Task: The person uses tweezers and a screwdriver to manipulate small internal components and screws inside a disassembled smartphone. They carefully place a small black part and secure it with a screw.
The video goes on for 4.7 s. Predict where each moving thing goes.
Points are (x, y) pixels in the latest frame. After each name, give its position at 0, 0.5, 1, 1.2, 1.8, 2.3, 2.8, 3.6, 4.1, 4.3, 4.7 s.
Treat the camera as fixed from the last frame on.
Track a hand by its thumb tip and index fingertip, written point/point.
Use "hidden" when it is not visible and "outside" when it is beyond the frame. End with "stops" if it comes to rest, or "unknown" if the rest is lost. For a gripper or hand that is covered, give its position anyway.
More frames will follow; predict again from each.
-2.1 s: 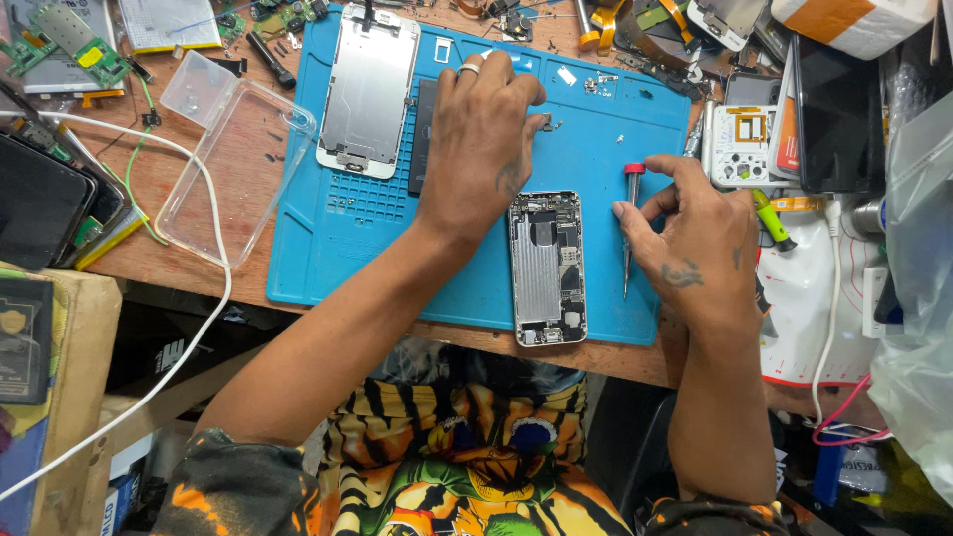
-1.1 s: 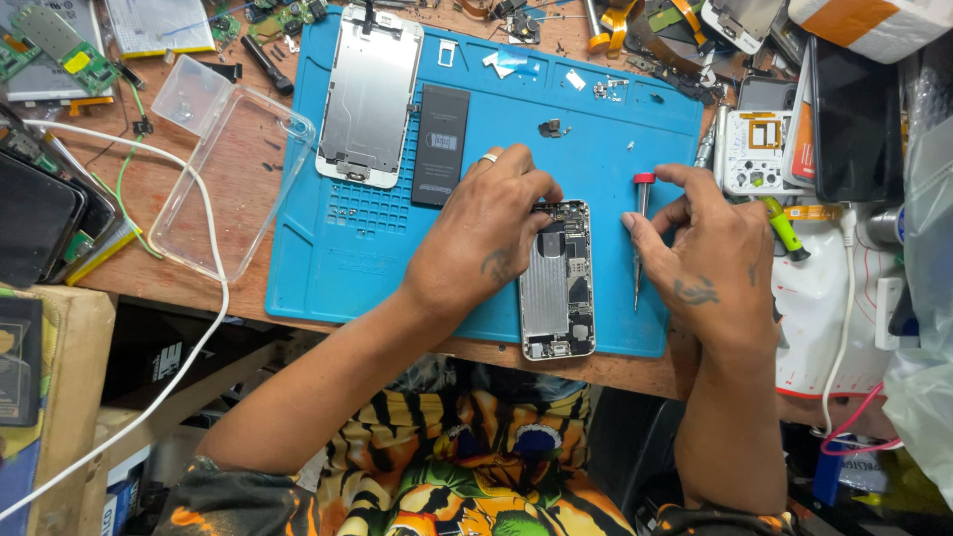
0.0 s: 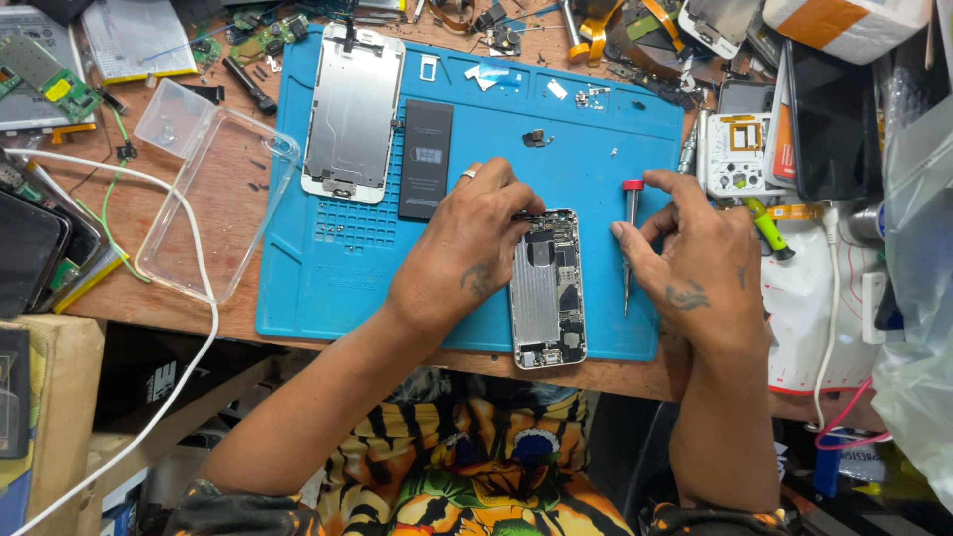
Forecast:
left hand: (528, 226)/(537, 213) (539, 232)/(539, 215) (543, 236)/(541, 215) (525, 196)/(525, 186) (536, 134)/(524, 128) (533, 143)/(519, 153) (562, 211)/(547, 210) (553, 219)/(539, 216) (545, 198)/(535, 198) (535, 201)/(529, 198) (537, 206)/(532, 203)
right hand: (619, 231)/(647, 180) (624, 241)/(658, 181) (624, 236)/(657, 188) (624, 232)/(664, 185) (628, 237)/(666, 191) (629, 239)/(667, 191) (608, 222)/(614, 202) (585, 216)/(591, 192) (583, 217)/(586, 195) (570, 213)/(574, 200) (565, 209)/(568, 202)

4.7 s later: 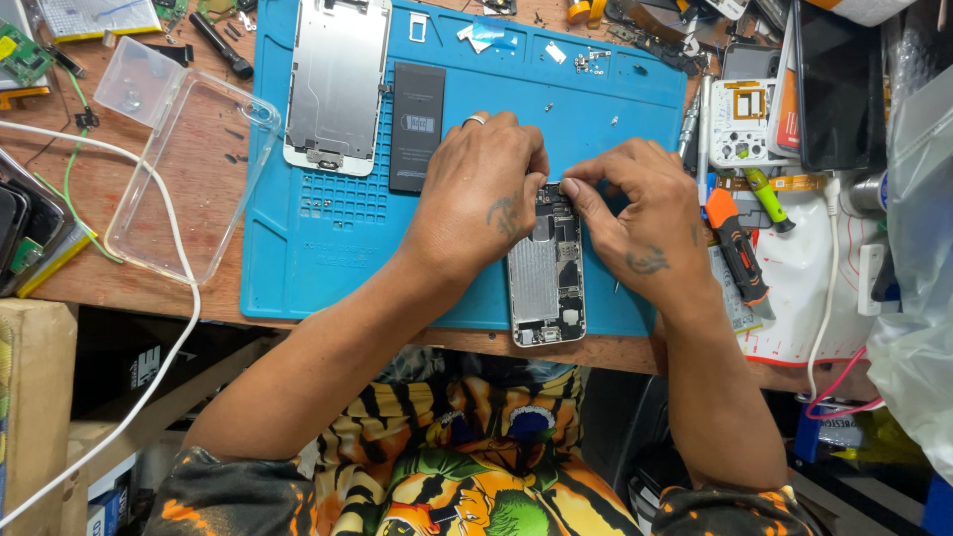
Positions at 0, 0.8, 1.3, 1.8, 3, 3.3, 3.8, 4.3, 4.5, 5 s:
small black camera module: hidden (556, 186) (557, 187) (553, 189) (569, 175) (573, 171) (586, 179) (589, 180) (592, 180) (588, 168)
left hand: (538, 180)/(533, 178) (542, 184)/(530, 181) (542, 184)/(529, 180) (539, 183)/(531, 178) (559, 191)/(553, 183) (570, 168)/(553, 174) (570, 154)/(557, 165) (596, 209)/(570, 180) (598, 208)/(565, 190) (554, 153)/(539, 151)
right hand: (569, 184)/(572, 176) (566, 180)/(570, 175) (566, 176)/(570, 173) (567, 192)/(566, 175) (580, 170)/(578, 161) (598, 165)/(586, 152) (598, 178)/(599, 154) (601, 178)/(601, 155) (602, 181)/(600, 158) (601, 169)/(614, 150)

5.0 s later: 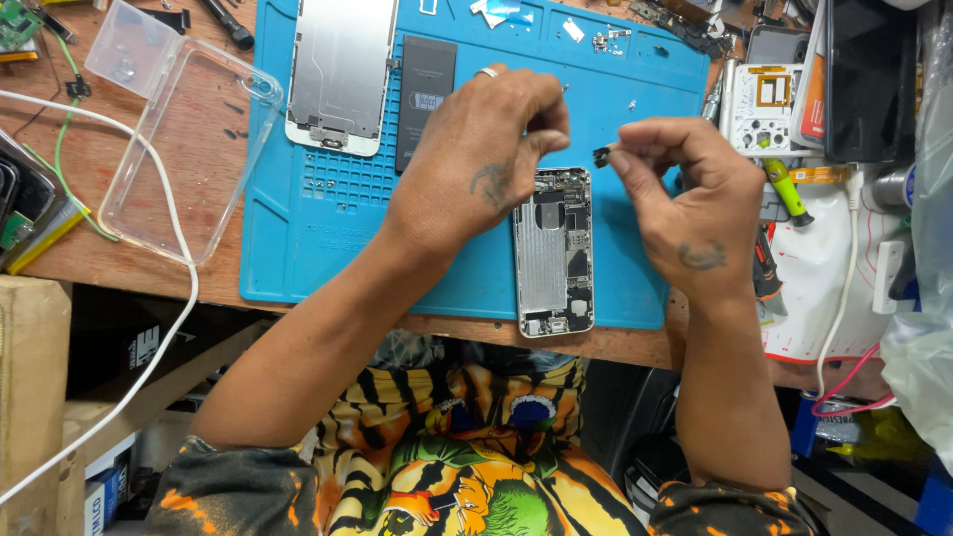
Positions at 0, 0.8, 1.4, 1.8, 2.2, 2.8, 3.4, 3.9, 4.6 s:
small black camera module: (602, 156) (591, 164) (563, 177) (571, 175) (568, 175) (568, 173) hidden hidden hidden
left hand: (567, 140)/(551, 137) (557, 169)/(552, 162) (547, 167)/(543, 170) (557, 172)/(541, 171) stops
right hand: (616, 157)/(630, 138) (598, 164)/(609, 163) (575, 186)/(583, 174) (589, 175)/(600, 161) (574, 177)/(585, 152) (577, 169)/(588, 133) (578, 160)/(591, 121) (574, 162)/(582, 125) (576, 170)/(590, 142)

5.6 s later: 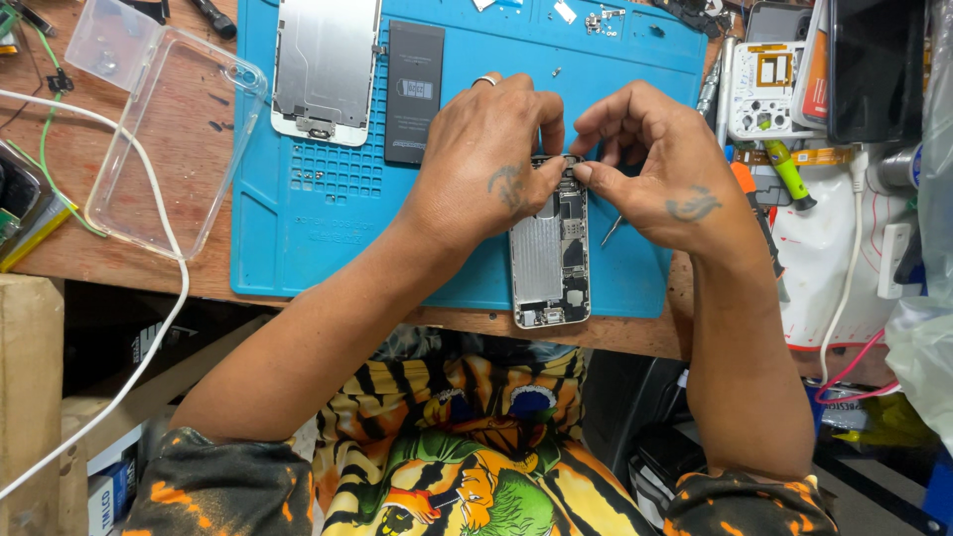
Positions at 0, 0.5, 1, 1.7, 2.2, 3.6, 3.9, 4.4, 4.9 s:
left hand: (558, 163)/(542, 153) (560, 162)/(542, 149) (551, 160)/(537, 156) (555, 164)/(540, 154) (549, 158)/(537, 156) (545, 144)/(543, 148) (542, 156)/(539, 155) (544, 161)/(537, 156) (550, 162)/(537, 156)
right hand: (576, 172)/(582, 133) (597, 189)/(582, 165) (594, 206)/(565, 170) (605, 200)/(577, 168) (597, 205)/(571, 170) (606, 210)/(575, 178) (613, 205)/(593, 182) (611, 205)/(597, 180) (630, 205)/(629, 185)

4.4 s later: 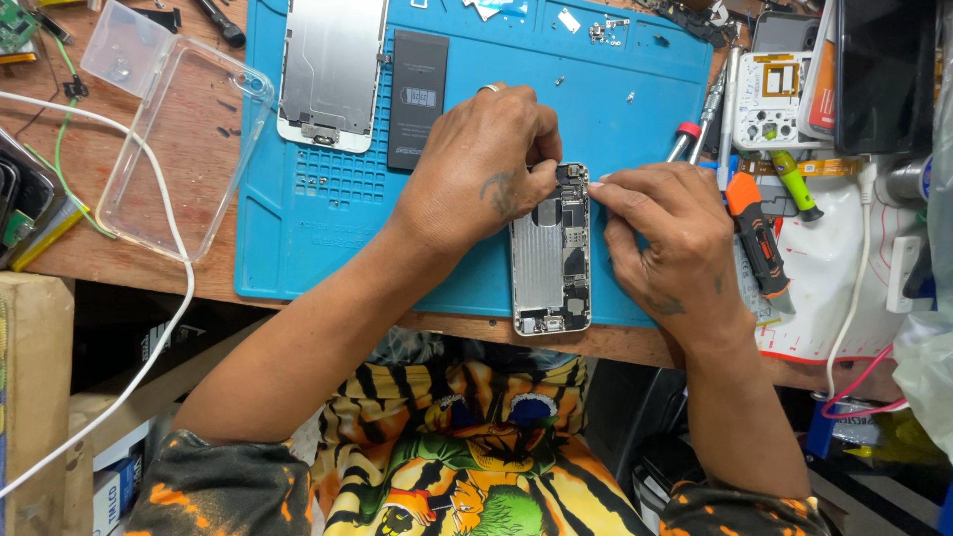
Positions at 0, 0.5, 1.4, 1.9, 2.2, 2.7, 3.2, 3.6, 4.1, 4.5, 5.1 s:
metal tweezers: hidden hidden hidden hidden hidden (699, 276) (706, 283) (789, 231) (621, 152) (614, 149) (669, 184)
tiny metal screw piece: (560, 82) (560, 82) (560, 82) (560, 82) (560, 82) (560, 82) (560, 82) (560, 82) (560, 82) (560, 96) (582, 137)
left hand: (547, 169)/(540, 164) (553, 170)/(540, 164) (531, 64)/(523, 69) (532, 66)/(523, 69) (532, 72)/(527, 75) (557, 84)/(557, 65) (569, 94)/(552, 98) (539, 57)/(540, 65) (529, 60)/(537, 61) (540, 58)/(538, 64) (535, 68)/(539, 73)
right hand: (613, 213)/(599, 188) (633, 214)/(632, 194) (598, 86)/(587, 66) (579, 84)/(576, 68) (579, 80)/(583, 79) (685, 122)/(693, 108) (693, 269)/(724, 260) (788, 222)/(815, 218) (608, 149)/(632, 142) (604, 153)/(625, 146) (664, 190)/(693, 187)

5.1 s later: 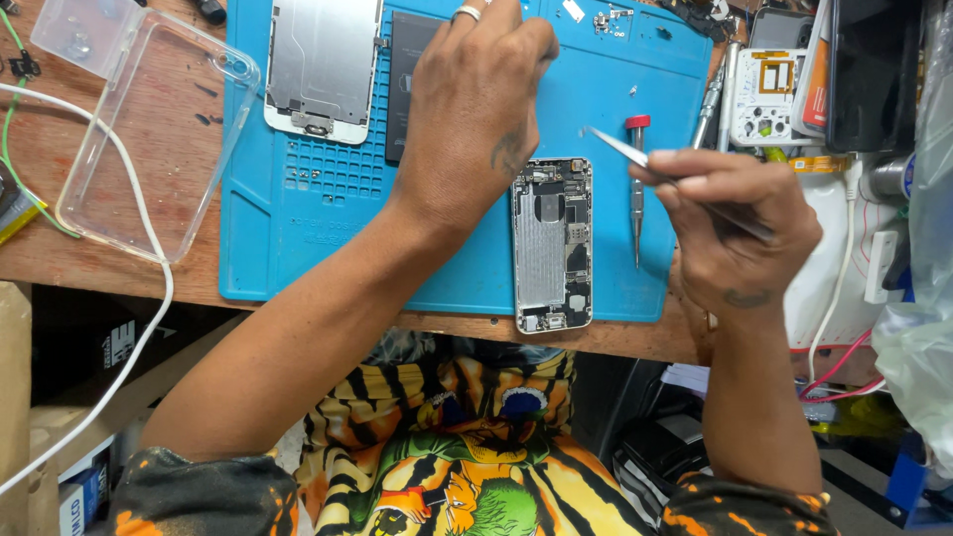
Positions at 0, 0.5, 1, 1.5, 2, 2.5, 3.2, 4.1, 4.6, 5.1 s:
metal tweezers: (681, 183) (687, 207) (677, 198) (675, 196) (682, 191) (680, 202) (681, 199) (680, 199) (681, 196) (689, 214)
tiny metal screw piece: (584, 131) (590, 176) (584, 167) (582, 165) (586, 160) (585, 175) (584, 172) (584, 173) hidden hidden
left hand: (534, 57)/(538, 62) (555, 113)/(554, 111) (565, 179)/(558, 156) (577, 176)/(560, 155) (581, 168)/(559, 154) (581, 169)/(559, 156) (577, 163)/(560, 153) (581, 165)/(558, 157) (585, 168)/(556, 154) (580, 155)/(557, 154)
right hand: (664, 187)/(696, 184) (678, 211)/(700, 215) (667, 205)/(689, 206) (662, 208)/(686, 207) (675, 204)/(699, 199) (670, 209)/(693, 208) (671, 205)/(694, 204) (669, 202)/(692, 201) (672, 201)/(696, 200) (685, 220)/(714, 210)

